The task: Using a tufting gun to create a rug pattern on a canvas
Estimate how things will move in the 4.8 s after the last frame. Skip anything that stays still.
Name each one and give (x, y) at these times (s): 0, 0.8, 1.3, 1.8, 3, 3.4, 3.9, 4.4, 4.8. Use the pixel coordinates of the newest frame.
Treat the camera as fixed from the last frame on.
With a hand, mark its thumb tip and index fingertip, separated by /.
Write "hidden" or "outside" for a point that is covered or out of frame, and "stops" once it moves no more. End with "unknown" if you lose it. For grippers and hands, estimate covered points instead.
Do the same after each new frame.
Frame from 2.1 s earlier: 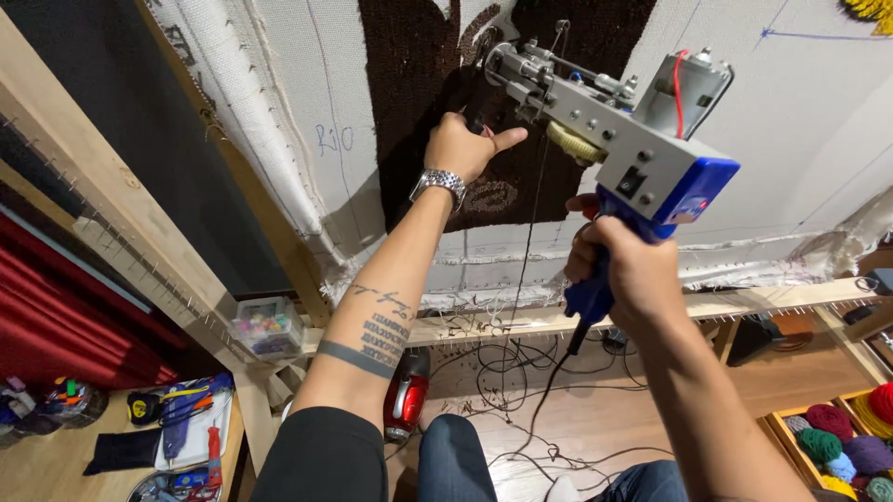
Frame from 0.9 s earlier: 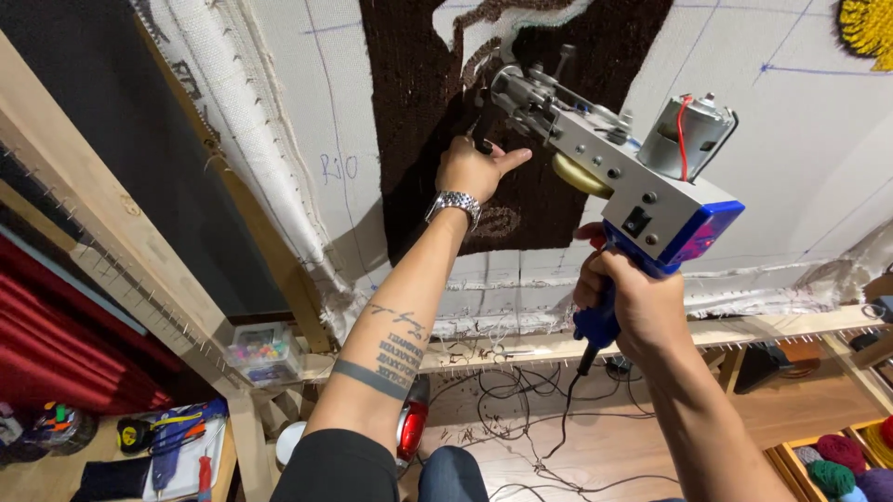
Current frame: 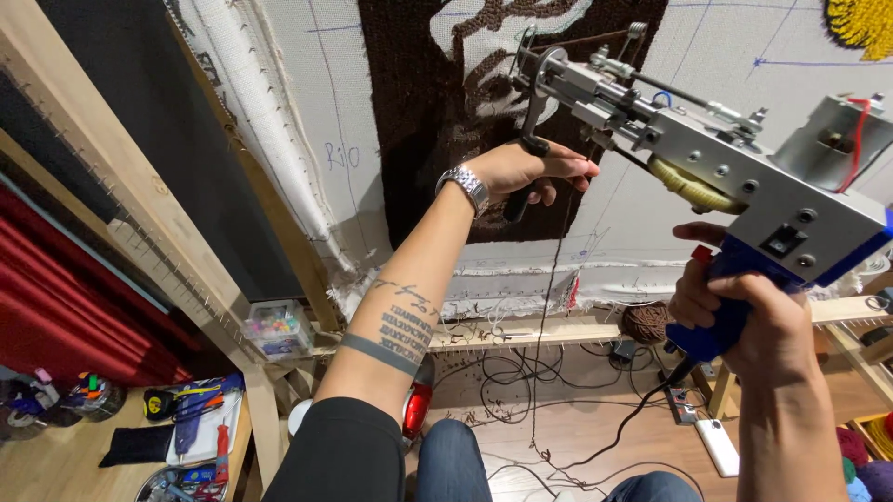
silver and blue tufting gun: (739, 188) (730, 224) (714, 225) (691, 205) (676, 193) (657, 178) (623, 179) (603, 173) (595, 169)
left hand: (583, 168)/(595, 175) (510, 109)/(494, 117) (500, 174)/(513, 165) (564, 186)/(573, 188) (571, 184)/(571, 188) (567, 171)/(566, 175) (555, 161)/(549, 162) (543, 156)/(533, 151) (529, 147)/(519, 145)
right hand: (714, 286)/(677, 233) (715, 315)/(682, 266) (704, 311)/(672, 267) (694, 303)/(651, 253) (672, 282)/(636, 239) (648, 268)/(617, 226) (604, 265)/(593, 229) (592, 253)/(583, 233) (562, 243)/(555, 227)

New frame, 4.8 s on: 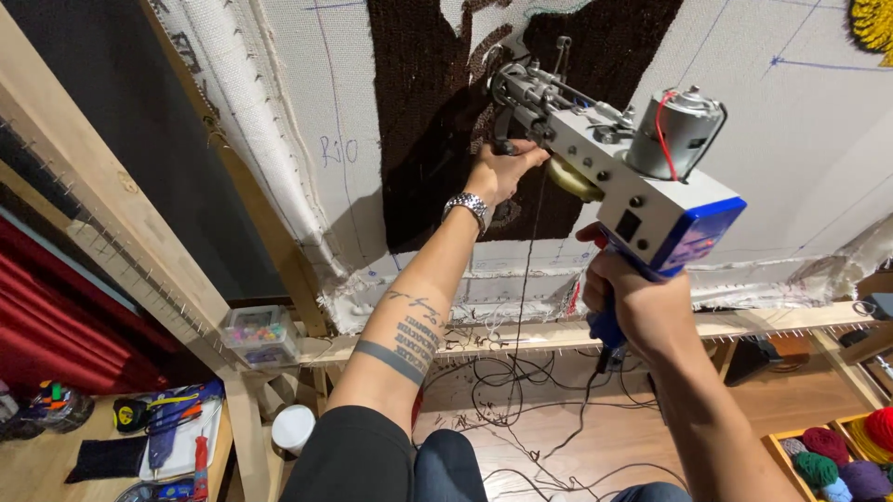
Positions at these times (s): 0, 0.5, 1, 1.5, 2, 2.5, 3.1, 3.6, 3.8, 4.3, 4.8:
silver and blue tufting gun: (618, 181) (617, 168) (680, 195) (796, 227) (755, 258) (713, 244) (713, 241) (676, 227) (661, 217) (652, 223) (648, 227)
left hand: (540, 153)/(527, 149) (549, 136)/(537, 134) (570, 175)/(580, 165) (625, 192)/(630, 199) (603, 237)/(606, 235) (565, 245)/(567, 248) (553, 259)/(548, 259) (568, 214)/(566, 213) (563, 204)/(562, 205) stops
right hand: (593, 268)/(586, 251) (587, 250)/(580, 237) (663, 286)/(644, 239) (783, 341)/(735, 269) (761, 365)/(712, 301) (726, 351)/(677, 297) (722, 350)/(672, 296) (677, 340)/(639, 282) (662, 328)/(627, 273) (654, 331)/(621, 275) (651, 331)/(617, 278)

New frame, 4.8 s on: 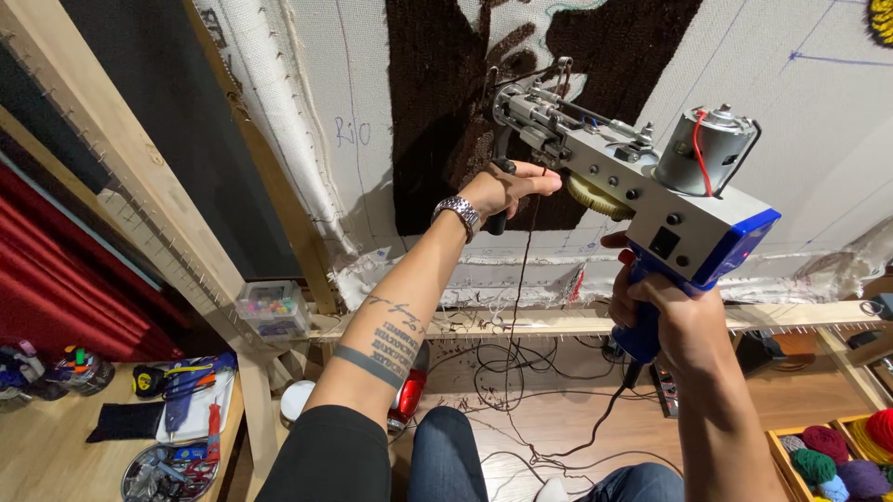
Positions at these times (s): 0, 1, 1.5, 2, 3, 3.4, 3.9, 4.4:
silver and blue tufting gun: (640, 199) (602, 178) (575, 178) (584, 164) (673, 187) (725, 183) (683, 186) (668, 175)
left hand: (557, 180)/(560, 183) (526, 151)/(518, 153) (526, 145)/(517, 147) (522, 129)/(514, 125) (549, 165)/(567, 160) (580, 164)/(586, 171) (549, 202)/(545, 204) (534, 203)/(530, 204)
right hand: (635, 293)/(607, 244) (581, 257)/(580, 250) (540, 243)/(534, 227) (553, 235)/(545, 213) (660, 277)/(631, 230) (713, 292)/(672, 228) (678, 288)/(637, 237) (664, 272)/(627, 225)

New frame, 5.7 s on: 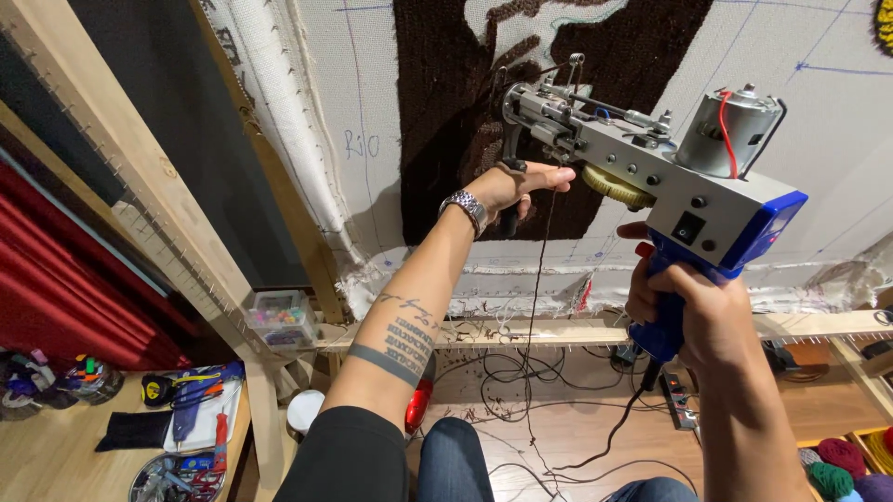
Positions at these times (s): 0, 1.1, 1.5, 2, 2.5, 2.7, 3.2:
silver and blue tufting gun: (660, 185) (591, 187) (603, 180) (583, 188) (598, 175) (606, 178) (701, 232)
left hand: (568, 174)/(570, 174) (530, 162)/(520, 157) (535, 160)/(522, 158) (520, 155)/(508, 160) (532, 142)/(518, 141) (532, 144)/(520, 142) (574, 175)/(550, 183)
right hand: (653, 282)/(621, 233) (590, 269)/(581, 264) (565, 260)/(562, 244) (546, 264)/(540, 238) (564, 252)/(558, 224) (574, 253)/(569, 223) (733, 290)/(658, 275)

